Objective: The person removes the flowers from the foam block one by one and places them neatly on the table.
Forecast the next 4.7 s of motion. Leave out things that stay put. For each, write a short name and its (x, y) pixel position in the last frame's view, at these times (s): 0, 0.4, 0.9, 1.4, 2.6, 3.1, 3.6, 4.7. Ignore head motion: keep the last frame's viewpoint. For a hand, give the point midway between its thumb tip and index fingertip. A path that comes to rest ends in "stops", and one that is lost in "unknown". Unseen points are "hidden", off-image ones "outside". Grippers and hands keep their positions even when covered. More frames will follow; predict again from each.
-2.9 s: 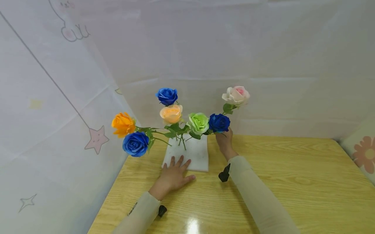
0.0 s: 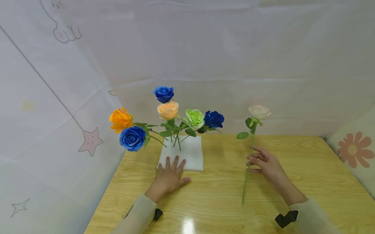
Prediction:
pale pink rose: (253, 140) (249, 152) (246, 166) (244, 168) (228, 169) (225, 169) (224, 169) (221, 166)
right hand: (244, 151) (242, 162) (240, 174) (240, 178) (224, 175) (222, 174) (221, 175) (217, 166)

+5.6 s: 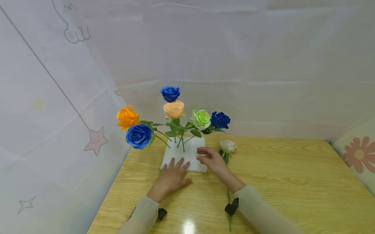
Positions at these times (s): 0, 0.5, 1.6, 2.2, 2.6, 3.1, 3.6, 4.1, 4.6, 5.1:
peach rose: (178, 125) (178, 125) (178, 125) (178, 125) (178, 124) (176, 119) (178, 126) (189, 132) (207, 136) (233, 141)
right hand: (192, 153) (183, 147) (180, 140) (177, 141) (176, 140) (174, 140) (179, 148) (188, 156) (205, 161) (226, 166)

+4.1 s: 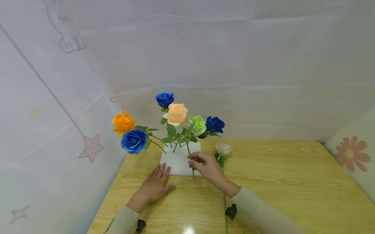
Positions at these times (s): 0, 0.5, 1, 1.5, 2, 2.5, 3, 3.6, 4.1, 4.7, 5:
peach rose: (185, 136) (202, 139) (227, 144) (241, 150) (248, 158) (248, 167) (246, 173) (243, 177) (242, 178) stops
right hand: (184, 160) (201, 164) (222, 169) (235, 174) (243, 180) (244, 187) (242, 191) (240, 192) (239, 193) (229, 184) (214, 175)

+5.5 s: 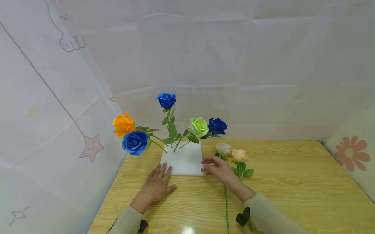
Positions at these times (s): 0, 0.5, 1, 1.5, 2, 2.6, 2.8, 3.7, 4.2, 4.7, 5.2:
light green rose: (190, 133) (190, 133) (190, 133) (190, 133) (188, 133) (190, 124) (188, 120) (206, 127) (220, 134) (245, 141) (257, 151)
right hand: (198, 162) (188, 154) (180, 148) (175, 144) (172, 142) (174, 136) (174, 135) (195, 146) (212, 152) (235, 158) (251, 165)

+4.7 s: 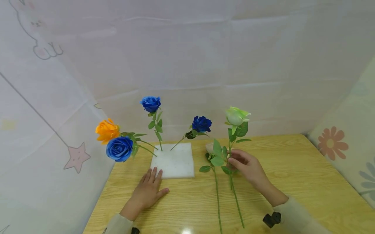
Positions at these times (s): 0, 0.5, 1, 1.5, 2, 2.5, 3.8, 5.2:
light green rose: (232, 138) (245, 148) (256, 160) (256, 169) (255, 173) (253, 171) (247, 165) (246, 165)
right hand: (223, 156) (239, 162) (251, 171) (252, 177) (251, 179) (249, 176) (245, 169) (231, 159)

